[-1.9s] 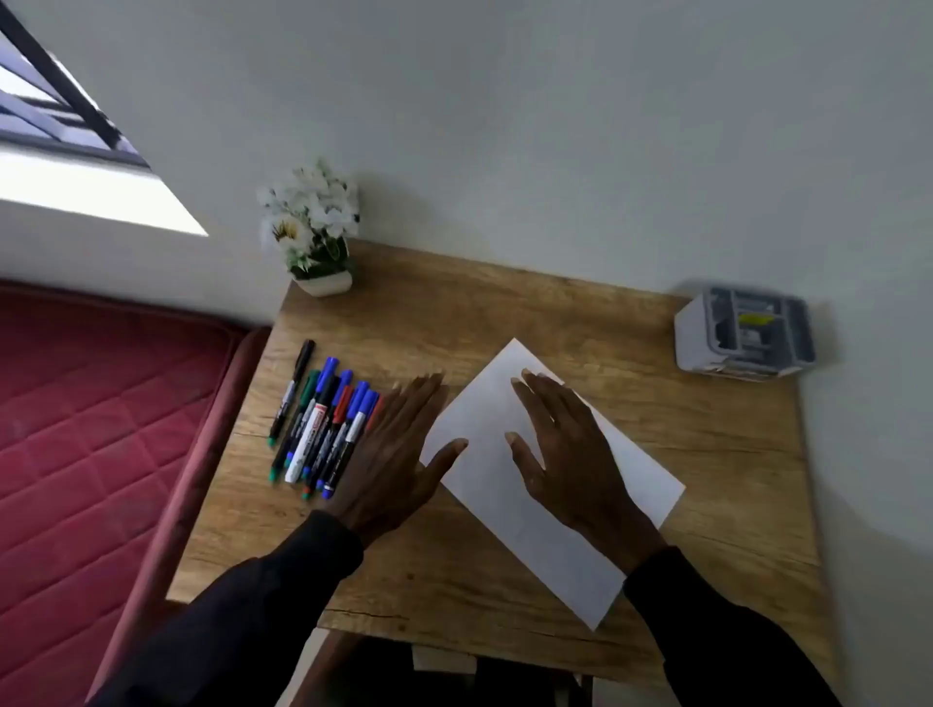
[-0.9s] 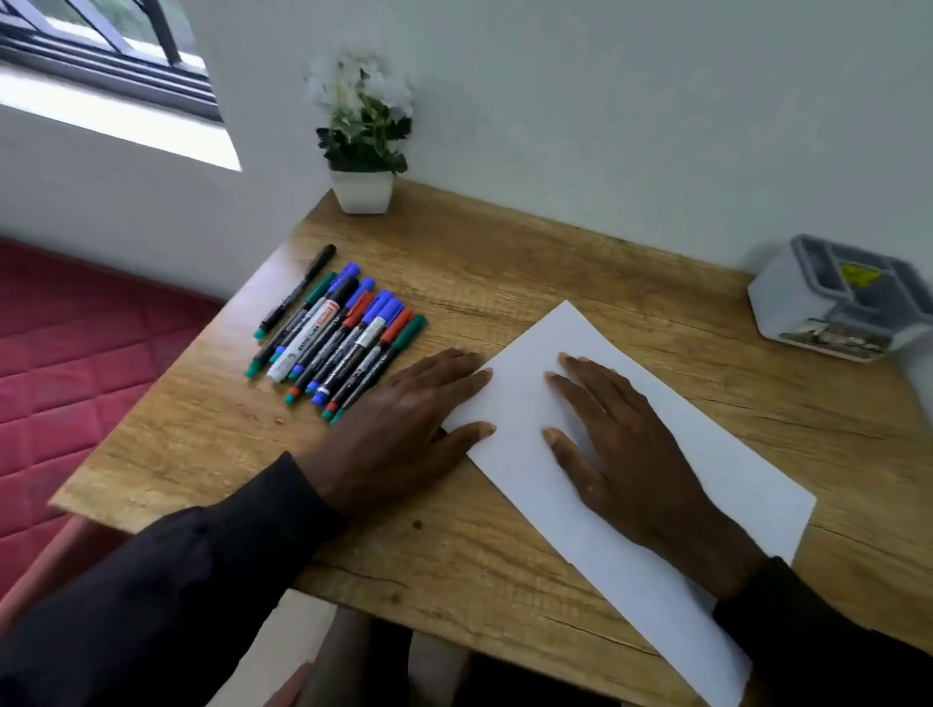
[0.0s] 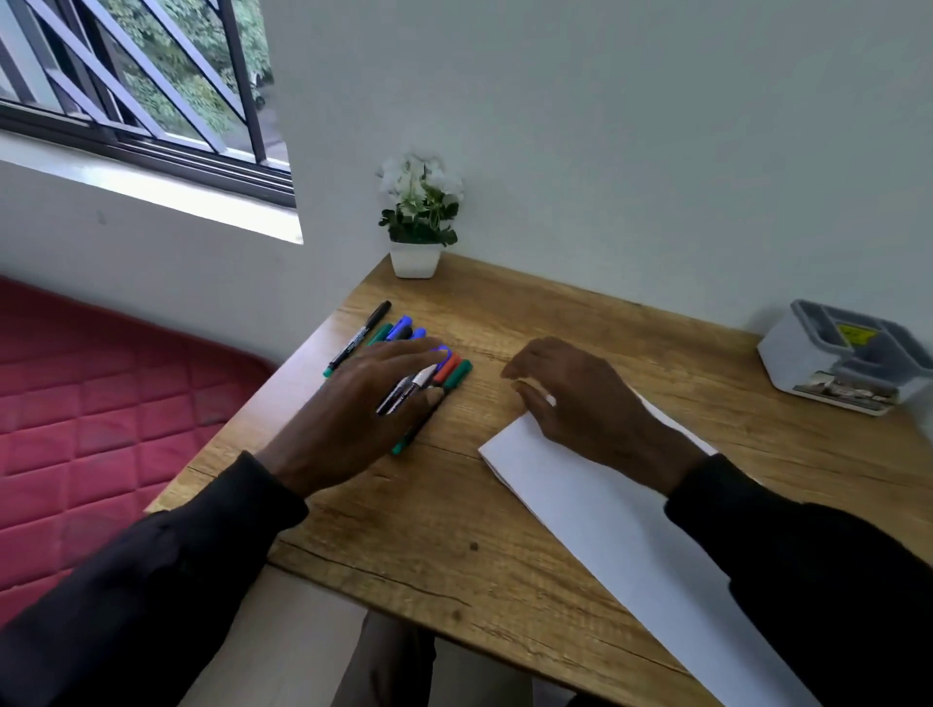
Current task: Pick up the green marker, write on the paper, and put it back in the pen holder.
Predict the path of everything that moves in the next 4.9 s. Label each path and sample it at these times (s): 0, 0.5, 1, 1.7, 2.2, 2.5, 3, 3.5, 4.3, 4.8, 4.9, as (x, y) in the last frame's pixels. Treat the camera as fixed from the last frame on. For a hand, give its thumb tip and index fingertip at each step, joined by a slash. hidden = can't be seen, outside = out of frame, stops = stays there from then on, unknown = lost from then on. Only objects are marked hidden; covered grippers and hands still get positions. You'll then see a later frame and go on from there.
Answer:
green marker with black barrel: (432, 408) (432, 419) (582, 325) (635, 361) (642, 409) (636, 433) (649, 434) (620, 435) (581, 451) (583, 457) (585, 458)
green marker cap: (456, 376) (495, 368) (539, 359) (573, 353) (525, 350) (536, 356) stops
left hand: (437, 393)/(451, 345) (411, 371)/(428, 339) (487, 348)/(500, 319) (546, 347)/(552, 361) (527, 352)/(523, 338) (543, 369)/(529, 347) (524, 424)/(544, 403) (517, 428)/(546, 401) stops
right hand: (522, 391)/(506, 377) (466, 393)/(446, 379) (561, 344)/(561, 340) (612, 340)/(578, 355) (598, 400)/(584, 389) (592, 420)/(580, 410) (603, 420)/(588, 416) (575, 425)/(551, 416) (518, 448)/(520, 453) (515, 457)/(523, 453) (518, 460)/(528, 454)

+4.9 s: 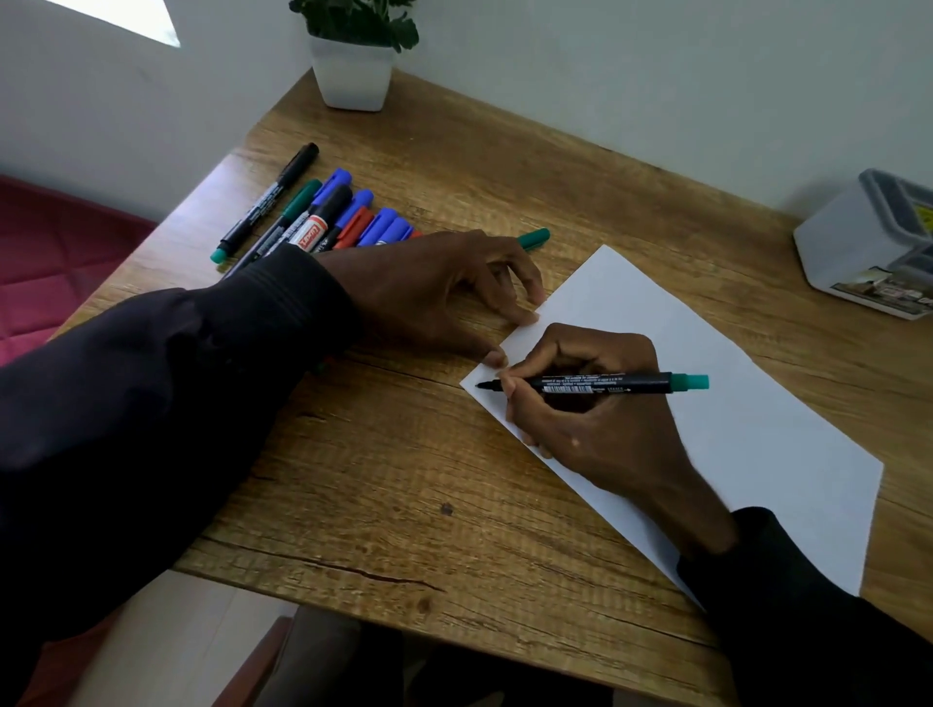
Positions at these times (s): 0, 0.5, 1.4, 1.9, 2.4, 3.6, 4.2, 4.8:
green marker with black barrel: (595, 383) (598, 380) (603, 376) (604, 375) (608, 375) (612, 368) (619, 365) (655, 337)
right hand: (505, 385)/(516, 372) (509, 374)/(513, 381) (513, 363)/(516, 372) (515, 361)/(518, 370) (520, 362)/(523, 374) (528, 353)/(531, 369) (534, 350)/(537, 365) (573, 322)/(570, 338)

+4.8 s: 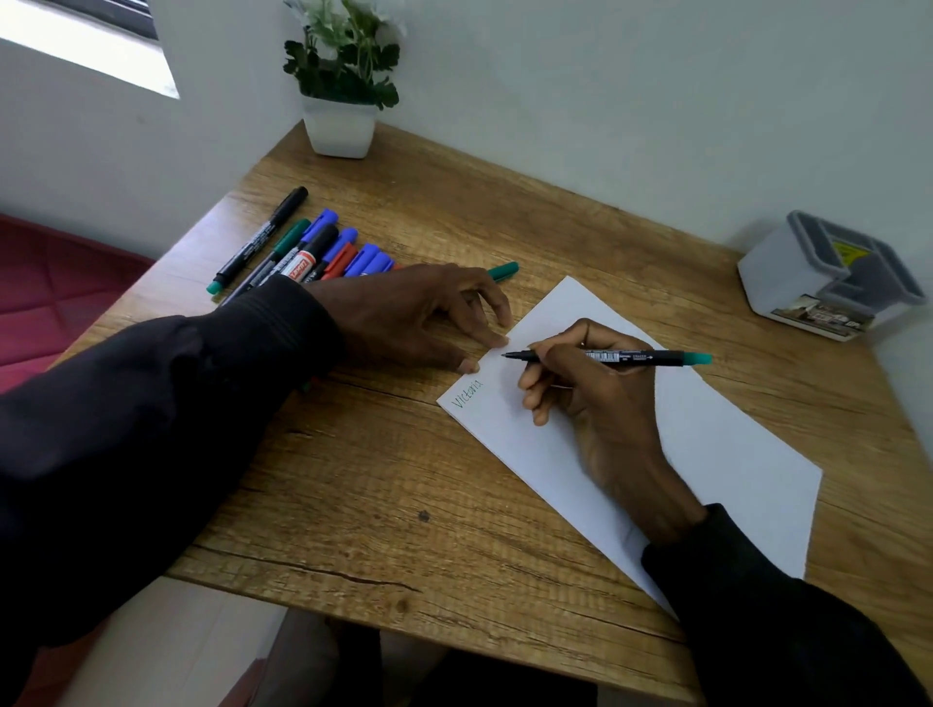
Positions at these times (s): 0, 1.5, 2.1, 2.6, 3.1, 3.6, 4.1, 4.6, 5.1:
green marker with black barrel: (608, 357) (683, 272) (659, 273) (645, 279) (658, 285) (813, 233) (917, 188) (851, 219) (849, 224)
green marker cap: (501, 271) (542, 248) (550, 256) (562, 265) (592, 261) (841, 178) outside (874, 192) (868, 195)
left hand: (479, 356)/(513, 331) (525, 264)/(532, 236) (532, 267)/(547, 243) (546, 273)/(555, 251) (571, 263)/(572, 244) (655, 217)/(647, 211) (643, 224)/(645, 217) (639, 228)/(641, 224) (622, 228)/(623, 220)
right hand: (537, 345)/(533, 360) (656, 261)/(648, 262) (639, 265)/(629, 264) (612, 272)/(614, 267) (623, 286)/(624, 268) (766, 236)/(772, 235) (895, 176)/(899, 189) (809, 223)/(822, 234) (853, 217)/(853, 207)

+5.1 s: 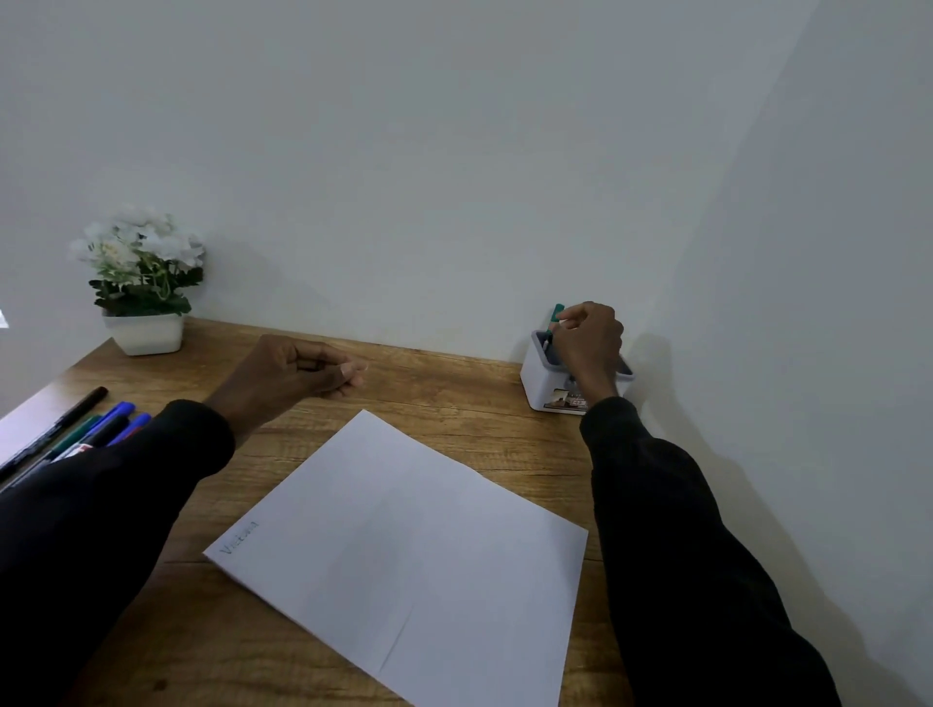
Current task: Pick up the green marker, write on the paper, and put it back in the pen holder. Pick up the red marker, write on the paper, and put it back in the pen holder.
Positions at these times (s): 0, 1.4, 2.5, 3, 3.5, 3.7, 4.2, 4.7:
red marker with black barrel: hidden (169, 499) (273, 390) (322, 401) (349, 402) (379, 431) (345, 477) (349, 478)
red marker cap: hidden hidden (211, 391) (253, 406) (267, 411) (248, 436) (266, 469) (259, 454)
left hand: (355, 372)/(363, 366) (55, 455)/(71, 436) (200, 399)/(213, 374) (253, 417)/(262, 394) (261, 416)/(271, 407) (250, 444)/(259, 427) (269, 478)/(282, 456) (263, 460)/(273, 439)
right hand: (562, 328)/(559, 322) (173, 464)/(189, 466) (275, 389)/(274, 384) (287, 379)/(276, 405) (331, 384)/(294, 403) (338, 426)/(318, 429) (293, 488)/(281, 498) (303, 489)/(288, 497)

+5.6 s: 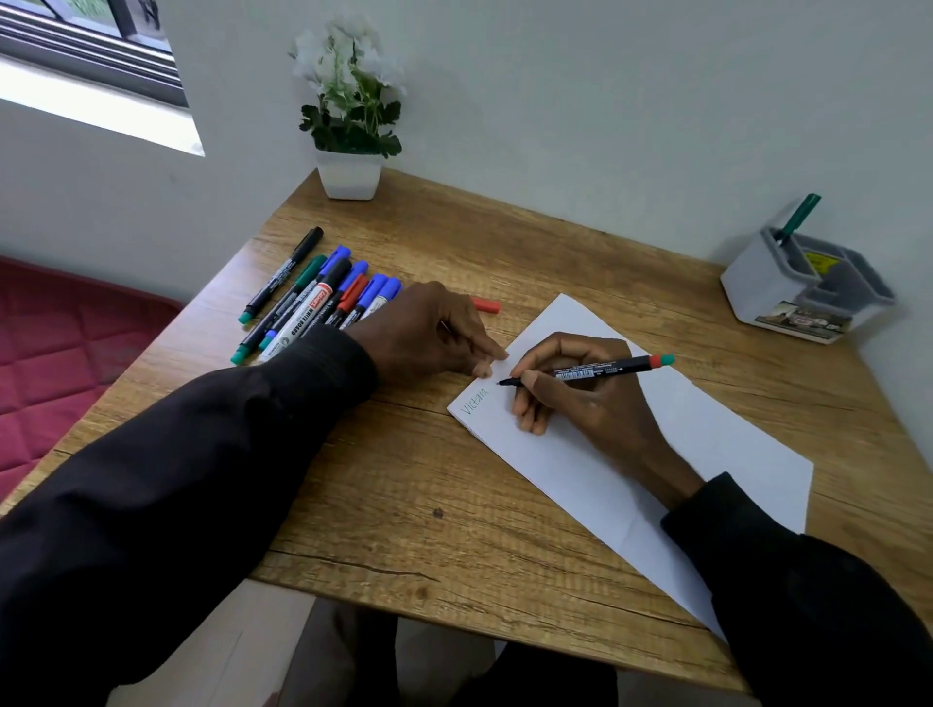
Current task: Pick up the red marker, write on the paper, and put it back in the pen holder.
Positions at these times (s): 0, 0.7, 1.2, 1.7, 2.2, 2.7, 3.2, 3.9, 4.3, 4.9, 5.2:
right hand: (523, 366)/(516, 373) (508, 371)/(511, 381) (503, 374)/(505, 381) (507, 371)/(509, 379) (514, 374)/(519, 385) (513, 370)/(517, 381) (515, 371)/(523, 383) (523, 359)/(520, 361) stops

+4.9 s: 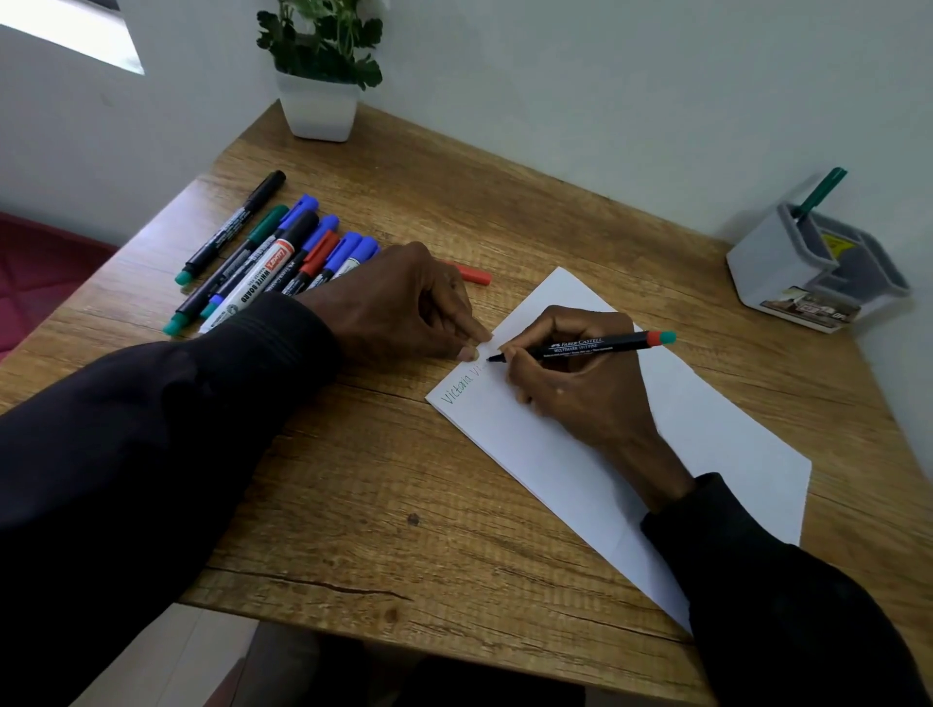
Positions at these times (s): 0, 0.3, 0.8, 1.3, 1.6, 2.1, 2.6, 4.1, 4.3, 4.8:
red marker with black barrel: (582, 348) (583, 347) (582, 350) (583, 347) (586, 345) (587, 343) (590, 341) (661, 317) stops
red marker cap: (471, 274) (471, 274) (471, 274) (471, 274) (471, 274) (471, 274) (471, 274) (501, 264) (523, 265) (580, 288)
left hand: (474, 350)/(499, 328) (471, 351)/(494, 332) (471, 350)/(496, 332) (471, 350)/(496, 331) (472, 350)/(495, 331) (470, 351)/(493, 329) (470, 349)/(496, 332) (483, 262)/(500, 248) (503, 266)/(522, 250) (554, 280)/(574, 260)
right hand: (507, 348)/(505, 353) (509, 346)/(506, 353) (508, 350)/(505, 356) (510, 346)/(508, 353) (513, 339)/(511, 349) (516, 339)/(514, 348) (518, 340)/(519, 351) (659, 313)/(652, 297) (665, 310)/(658, 292) (657, 312)/(662, 299)

